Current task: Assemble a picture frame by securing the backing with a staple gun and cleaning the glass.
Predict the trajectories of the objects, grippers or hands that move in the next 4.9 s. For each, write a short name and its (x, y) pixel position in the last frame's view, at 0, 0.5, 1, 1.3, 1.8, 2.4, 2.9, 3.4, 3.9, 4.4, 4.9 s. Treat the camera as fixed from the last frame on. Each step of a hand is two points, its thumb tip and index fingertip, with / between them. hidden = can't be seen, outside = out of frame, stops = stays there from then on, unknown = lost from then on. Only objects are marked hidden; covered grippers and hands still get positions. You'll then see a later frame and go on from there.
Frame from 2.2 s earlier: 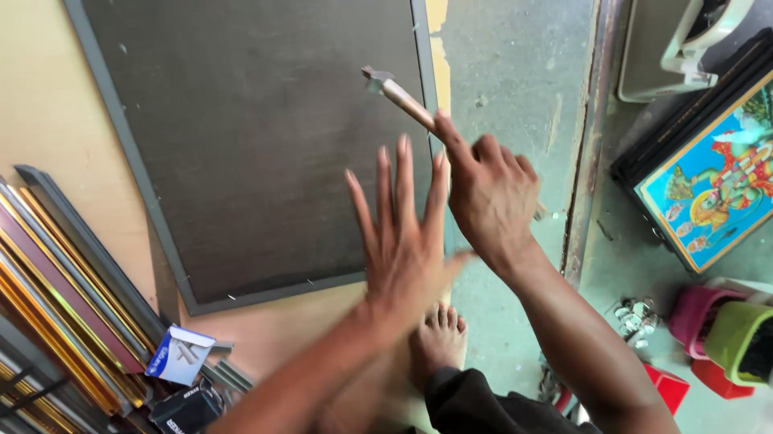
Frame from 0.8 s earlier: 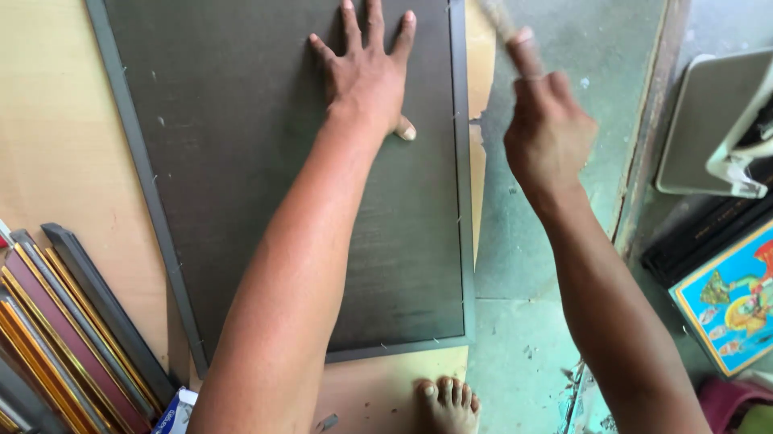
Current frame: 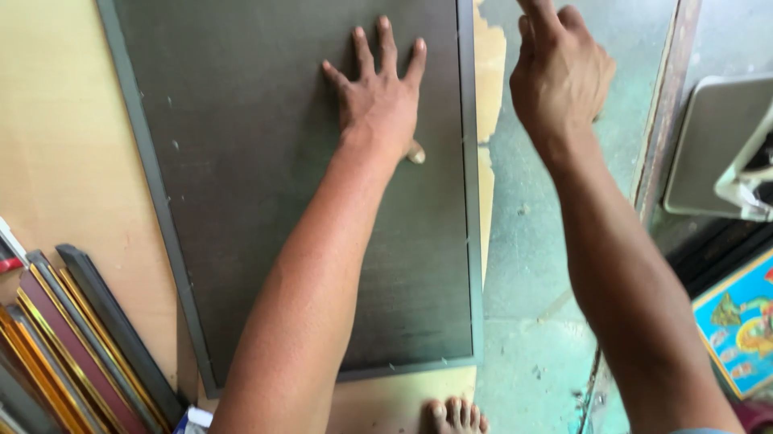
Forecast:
wooden-handled hammer: (541, 22) (545, 27) (567, 61) (633, 212) (651, 244) (651, 244) (651, 244) (626, 233) (607, 225) (617, 221) (450, 331)
large black picture frame: (302, 163) (302, 163) (302, 163) (302, 163) (343, 172) (474, 230) (391, 187) (323, 197) (329, 190) stops
left hand: (414, 167)/(421, 40) (413, 158)/(419, 34) (419, 168)/(423, 52) (370, 168)/(322, 108) (223, 246)/(167, 244) (313, 276)/(313, 250) (399, 331)/(389, 302) (427, 324)/(433, 331) (524, 338)/(531, 292) (401, 285)/(379, 236) (310, 324)/(302, 307)
right hand: (536, 25)/outside (538, 19)/(523, 3) (567, 102)/(588, 51) (626, 240)/(656, 214) (511, 286)/(500, 271) (666, 324)/(670, 287) (631, 233)/(612, 238) (576, 191)/(581, 181) (598, 256)/(624, 242) (612, 263)/(633, 246) (460, 372)/(454, 352)

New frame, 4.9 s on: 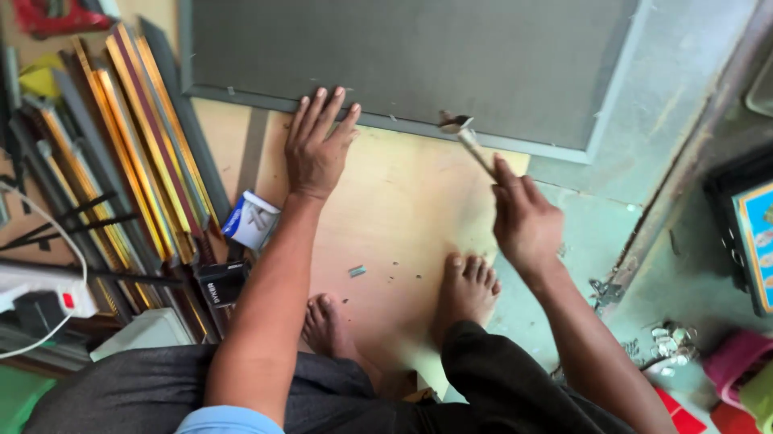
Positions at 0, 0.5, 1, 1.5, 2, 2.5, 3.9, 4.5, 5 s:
wooden-handled hammer: (489, 166) (392, 141) (284, 133) (230, 121) (143, 111) (156, 107) outside outside hidden
black tape roll: hidden hidden hidden hidden hidden hidden outside outside (692, 77)
left hand: (357, 133)/(357, 106) (336, 130)/(333, 102) (265, 132)/(219, 89) (243, 132)/(214, 91) (202, 129)/(176, 93) (194, 127)/(175, 87) unknown
right hand: (497, 189)/(497, 158) (439, 155)/(425, 126) (365, 141)/(342, 107) (331, 128)/(305, 99) (295, 122)/(245, 97) (296, 114)/(250, 88) outside outside (647, 83)/(684, 74)

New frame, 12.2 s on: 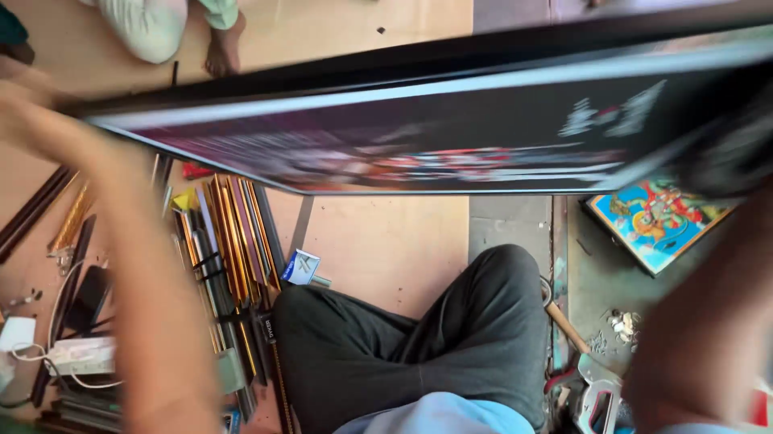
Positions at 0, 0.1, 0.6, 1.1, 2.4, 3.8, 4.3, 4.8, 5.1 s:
large black picture frame: (423, 127) (457, 129) (483, 115) hidden hidden hidden hidden (380, 176) (343, 179)
black tape roll: (542, 291) (542, 291) (542, 291) (542, 291) (542, 291) (542, 291) (564, 305) (751, 236) (491, 30)
grey-green cleaning rag: (731, 151) (741, 139) hidden hidden (492, 55) (604, 283) (625, 428) stops
left hand: (77, 110)/(91, 92) (111, 122)/(119, 107) (243, 180)/(232, 180) unknown
right hand: (636, 148)/(634, 136) (626, 140)/(626, 129) (489, 109)/(503, 97) unknown

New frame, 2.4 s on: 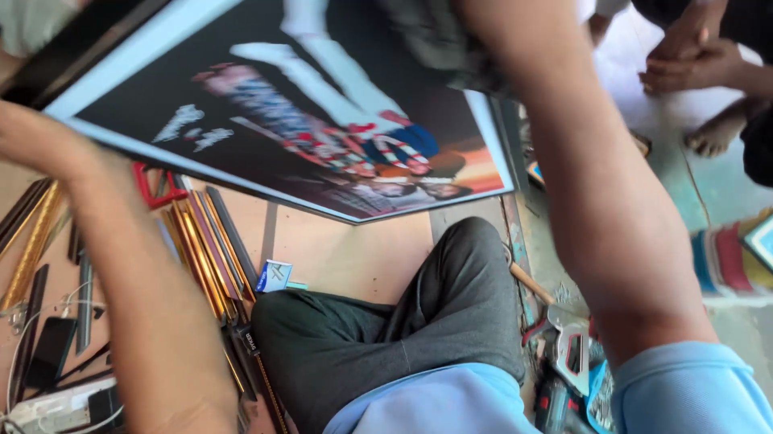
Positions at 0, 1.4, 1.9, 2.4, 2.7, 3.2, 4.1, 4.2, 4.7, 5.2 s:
large black picture frame: hidden hidden hidden (357, 168) (323, 176) (320, 168) stops
black tape roll: (505, 254) (505, 254) (539, 269) (675, 176) (439, 21) (301, 63) (317, 76) (315, 81) (307, 83) (291, 57)
grey-green cleaning rag: (444, 42) (563, 233) (590, 353) (590, 353) (590, 353) hidden hidden hidden hidden hidden
right hand: (492, 11)/(507, 15) (546, 270)/(552, 263) (526, 296)/(549, 283) (655, 213)/(678, 216) (463, 67)/(455, 48) (358, 73)/(358, 68) (364, 70)/(354, 63) (362, 71)/(354, 62) (360, 80)/(353, 68) (351, 60)/(335, 15)

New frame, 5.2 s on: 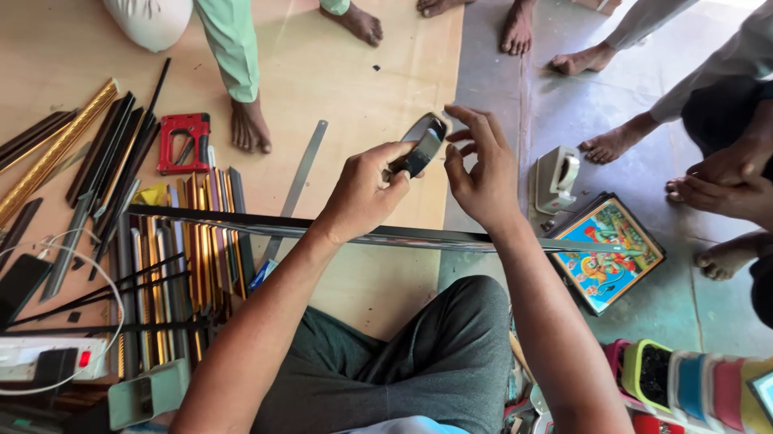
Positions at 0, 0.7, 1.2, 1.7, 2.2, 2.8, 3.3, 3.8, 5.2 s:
black tape roll: (419, 146) (422, 177) (426, 177) (421, 178) (412, 175) (423, 172) (420, 172) (421, 170) (401, 140)
left hand: (404, 174)/(418, 143) (411, 179)/(424, 156) (413, 186)/(416, 165) (413, 186)/(425, 181) (403, 181)/(421, 178) (408, 165)/(427, 165) (403, 169)/(425, 166) (400, 174)/(424, 167) (399, 165)/(398, 100)
right hand: (451, 149)/(451, 109) (446, 163)/(440, 146) (454, 166)/(442, 148) (441, 164)/(437, 152) (437, 164)/(428, 150) (447, 160)/(444, 144) (447, 161)/(443, 145) (447, 154)/(442, 134) (424, 131)/(424, 122)

